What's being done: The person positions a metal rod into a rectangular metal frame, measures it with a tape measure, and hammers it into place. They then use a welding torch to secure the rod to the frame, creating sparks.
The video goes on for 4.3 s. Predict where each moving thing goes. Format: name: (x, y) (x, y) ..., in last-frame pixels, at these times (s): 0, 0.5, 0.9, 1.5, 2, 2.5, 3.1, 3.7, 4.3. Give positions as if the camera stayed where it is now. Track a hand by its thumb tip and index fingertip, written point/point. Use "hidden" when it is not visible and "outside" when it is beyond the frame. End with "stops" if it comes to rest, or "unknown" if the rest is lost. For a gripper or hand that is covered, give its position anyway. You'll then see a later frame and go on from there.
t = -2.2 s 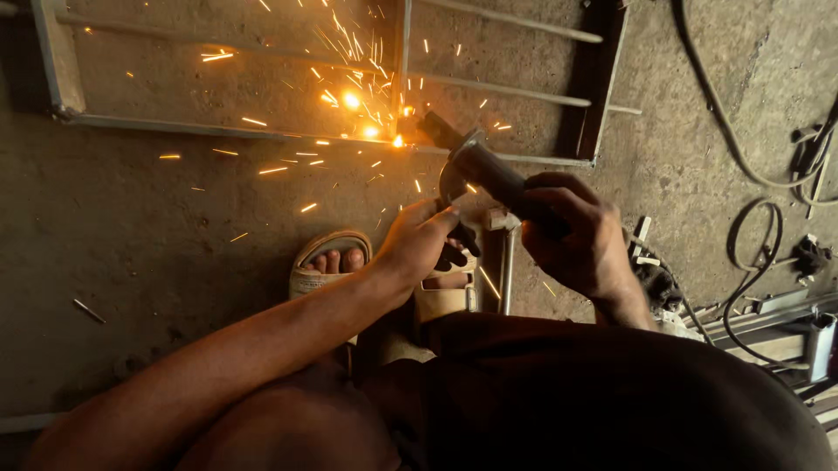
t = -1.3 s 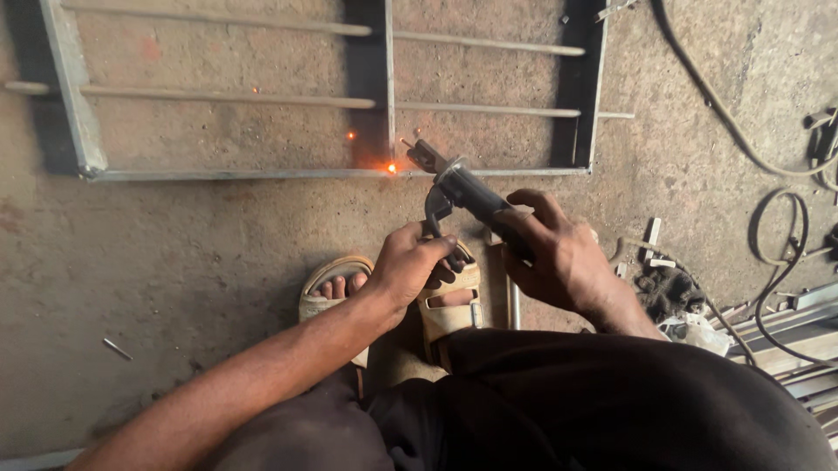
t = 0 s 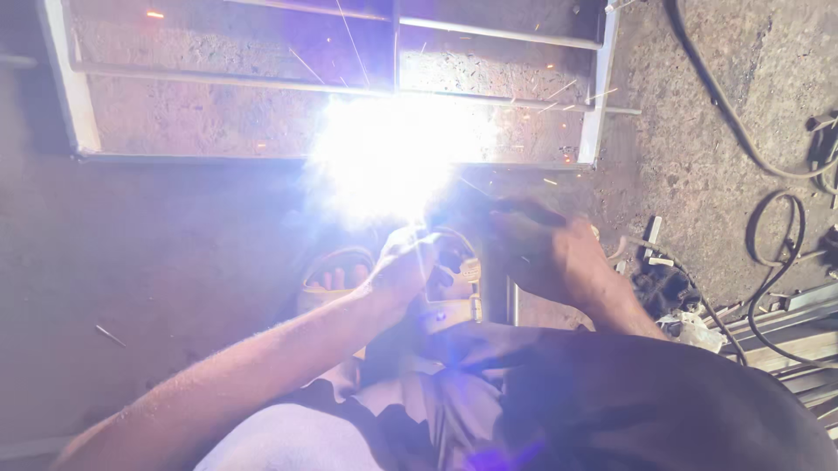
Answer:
black welding electrode holder: (469, 204) (472, 189) (468, 197) (471, 199) (480, 185) (694, 136) (646, 197) (644, 177) (640, 178)
left hand: (452, 240)/(462, 254) (451, 233)/(457, 248) (449, 235)/(454, 251) (442, 240)/(452, 250) (448, 225)/(457, 240) (191, 101)/(157, 66) (246, 133)/(213, 110) (252, 132)/(206, 97) (271, 194)/(221, 89)
right hand: (502, 248)/(493, 223) (511, 243)/(497, 213) (505, 249)/(494, 215) (498, 244)/(492, 218) (514, 224)/(509, 203) (700, 197)/(710, 171) (633, 218)/(654, 203) (639, 159)/(674, 150) (469, 182)/(488, 95)

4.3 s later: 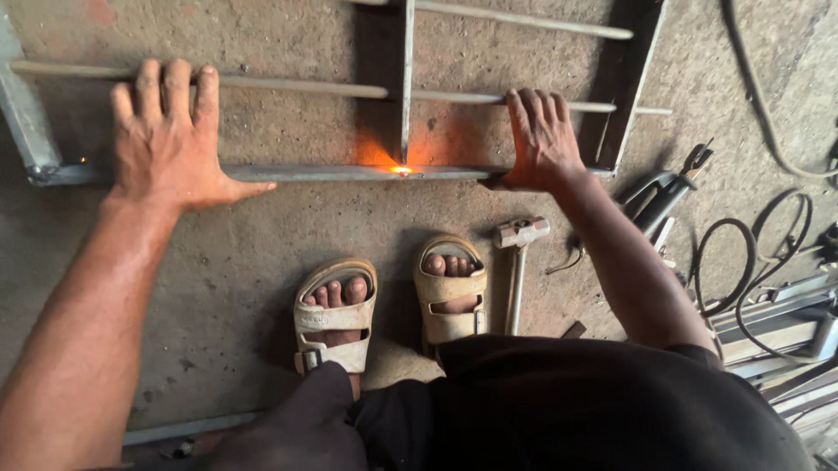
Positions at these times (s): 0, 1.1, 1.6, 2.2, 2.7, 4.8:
black welding electrode holder: (665, 196) (665, 196) (665, 196) (660, 202) (667, 212) (784, 171)
right hand: (483, 185)/(516, 88) (482, 188)/(515, 92) (595, 153)/(670, 129) (612, 199)/(672, 208) (644, 218)/(659, 226) (732, 196)/(769, 197)

